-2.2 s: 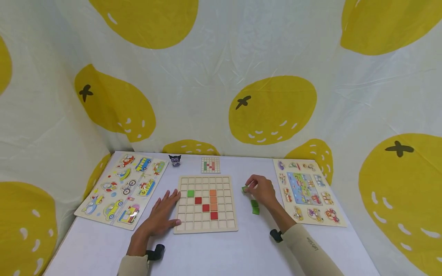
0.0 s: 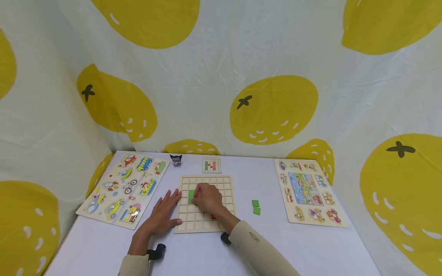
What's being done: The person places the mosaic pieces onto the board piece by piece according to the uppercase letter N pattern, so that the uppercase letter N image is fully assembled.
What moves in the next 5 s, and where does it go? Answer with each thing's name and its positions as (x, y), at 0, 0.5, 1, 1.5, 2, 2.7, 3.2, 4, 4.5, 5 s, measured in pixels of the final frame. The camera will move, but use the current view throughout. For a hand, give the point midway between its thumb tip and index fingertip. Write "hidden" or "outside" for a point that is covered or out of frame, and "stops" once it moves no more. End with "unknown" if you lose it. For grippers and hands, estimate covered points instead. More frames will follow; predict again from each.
green square mosaic tile: (256, 203) (256, 203) (256, 203) (256, 203) (253, 204) (245, 204) (226, 207) (202, 208) (192, 208) (191, 208)
right hand: (197, 200) (201, 200) (230, 198) (257, 202) (258, 205) (249, 203) (231, 206) (207, 208) (197, 209) (195, 209)

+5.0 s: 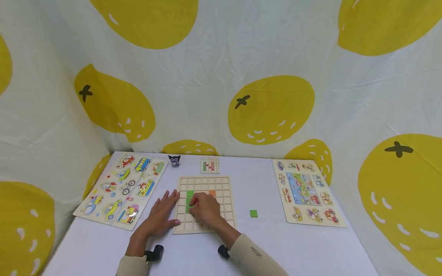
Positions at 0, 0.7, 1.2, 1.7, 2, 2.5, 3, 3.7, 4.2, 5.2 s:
green square mosaic tile: (253, 214) (253, 214) (253, 213) (254, 213) (251, 214) (249, 216) (243, 216) (223, 215) (205, 216) (188, 216)
right hand: (193, 209) (212, 210) (243, 210) (259, 214) (257, 215) (255, 217) (249, 215) (229, 214) (211, 216) (194, 217)

